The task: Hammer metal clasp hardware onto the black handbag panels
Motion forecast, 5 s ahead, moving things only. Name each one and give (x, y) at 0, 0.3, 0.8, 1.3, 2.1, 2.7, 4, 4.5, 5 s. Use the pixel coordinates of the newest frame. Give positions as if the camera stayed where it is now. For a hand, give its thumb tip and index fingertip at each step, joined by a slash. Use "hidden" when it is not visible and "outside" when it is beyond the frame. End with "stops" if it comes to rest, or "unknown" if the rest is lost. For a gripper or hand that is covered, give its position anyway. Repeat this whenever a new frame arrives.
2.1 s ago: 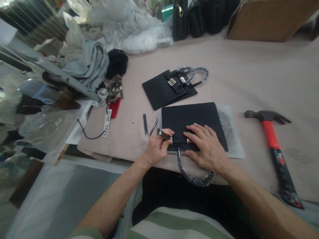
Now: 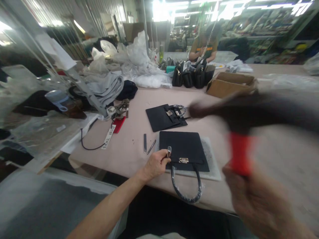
red and black claw hammer: (241, 171) (246, 162) (238, 171) (238, 171) (238, 171) (238, 171) (242, 172) (314, 186) (278, 195)
two-pronged metal punch: (169, 151) (167, 151) (167, 154) (166, 146) (193, 150) (196, 154) (203, 158) stops
left hand: (168, 159)/(171, 160) (167, 158)/(170, 157) (168, 159)/(170, 156) (172, 151)/(170, 148) (196, 159)/(198, 156) (198, 161)/(200, 160) (201, 165)/(204, 164) (200, 166)/(204, 166) (200, 165)/(202, 166)
right hand: (221, 172)/(225, 182) (238, 161)/(242, 175) (206, 168)/(205, 159) (199, 170)/(202, 163) (205, 171)/(202, 167) (206, 171)/(203, 169) (239, 166)/(240, 171) (287, 190)/(293, 203) (293, 196)/(296, 212)

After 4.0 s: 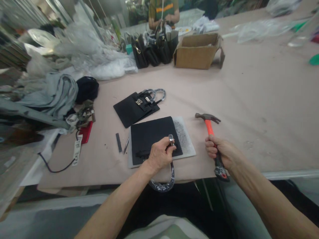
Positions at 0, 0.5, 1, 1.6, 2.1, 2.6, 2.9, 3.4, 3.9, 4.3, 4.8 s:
red and black claw hammer: (212, 139) (263, 139) (232, 159) (212, 137) stops
two-pronged metal punch: (171, 140) (174, 140) (174, 140) (174, 139) (112, 134) (103, 151) stops
flat dark metal punch: (119, 143) (119, 143) (119, 143) (119, 143) (119, 143) (119, 143) (119, 143) (119, 143) (119, 143) (119, 140) (114, 139)
left hand: (173, 146)/(175, 144) (173, 147)/(176, 146) (173, 147)/(175, 147) (175, 147)/(175, 147) (121, 137)/(120, 143) (127, 153)/(129, 149) (138, 157)/(143, 157) (133, 160)/(143, 157) (109, 145)/(113, 145) (123, 141)/(119, 146) (120, 138)/(118, 141)
right hand: (207, 135)/(208, 140) (234, 156)/(244, 164) (237, 162)/(245, 173) (188, 143)/(189, 133) (173, 149)/(170, 143) (175, 148)/(166, 146) (178, 150)/(169, 151) (175, 149)/(168, 152) (167, 149)/(170, 150) stops

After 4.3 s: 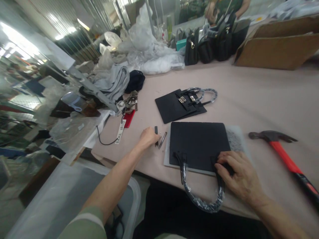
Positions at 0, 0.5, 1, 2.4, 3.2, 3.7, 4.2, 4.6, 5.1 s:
red and black claw hammer: (293, 167) (293, 167) (293, 167) (293, 167) (295, 173) outside outside (269, 195) (228, 148)
flat dark metal punch: (157, 134) (157, 132) (185, 141) (190, 150) (195, 152) (198, 151) (198, 152) (197, 154) (196, 156)
left hand: (159, 137)/(156, 140) (164, 133)/(159, 136) (192, 148)/(187, 140) (195, 154)/(197, 153) (196, 158)/(200, 156) (196, 158)/(200, 158) (196, 158)/(200, 157) (196, 157)/(198, 157) (198, 159)/(201, 157)
right hand: (217, 163)/(219, 164) (217, 163)/(219, 166) (218, 163)/(220, 165) (218, 163)/(219, 165) (289, 172)/(300, 176) (312, 164)/(309, 176) (290, 202)/(315, 226) (264, 191)/(279, 208) (216, 152)/(223, 152)

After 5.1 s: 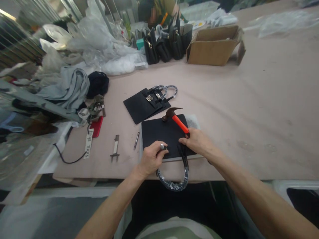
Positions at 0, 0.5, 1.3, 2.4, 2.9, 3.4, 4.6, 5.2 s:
red and black claw hammer: (188, 133) (188, 133) (188, 133) (188, 133) (188, 133) (197, 132) hidden (227, 138)
flat dark metal punch: (163, 147) (164, 155) (164, 145) (164, 143) (167, 143) (166, 143) (169, 142) (169, 142)
right hand: (181, 139)/(186, 138) (180, 139)/(187, 138) (180, 139)/(186, 138) (180, 139)/(186, 137) (180, 139)/(186, 137) (190, 129)/(195, 139) unknown

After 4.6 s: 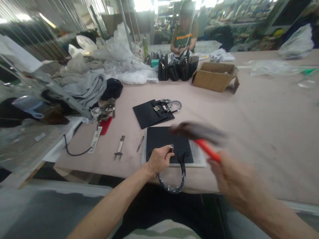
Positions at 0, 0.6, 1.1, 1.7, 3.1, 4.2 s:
flat dark metal punch: (171, 148) (171, 148) (171, 149) (137, 134) (130, 140) (130, 140)
thin round metal punch: (141, 143) (141, 143) (141, 143) (141, 143) (164, 145) (168, 147)
left hand: (171, 153)/(173, 153) (172, 153)/(173, 152) (172, 154)/(174, 153) (139, 136)/(139, 137) (167, 146)/(166, 147) (169, 151)/(170, 153)

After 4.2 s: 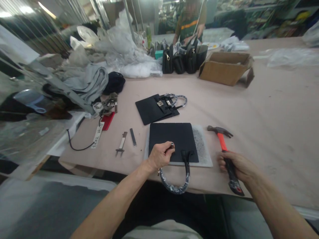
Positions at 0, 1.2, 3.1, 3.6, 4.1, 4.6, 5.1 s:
red and black claw hammer: (225, 153) (214, 168) (229, 151) stops
thin round metal punch: (172, 145) (173, 149) (128, 132) stops
left hand: (173, 149)/(174, 151) (173, 151)/(174, 153) (154, 154)/(144, 146) unknown
right hand: (217, 153)/(222, 155) (208, 168)/(219, 180) (186, 165)/(185, 150) (137, 183)/(128, 171) (189, 141)/(191, 135) stops

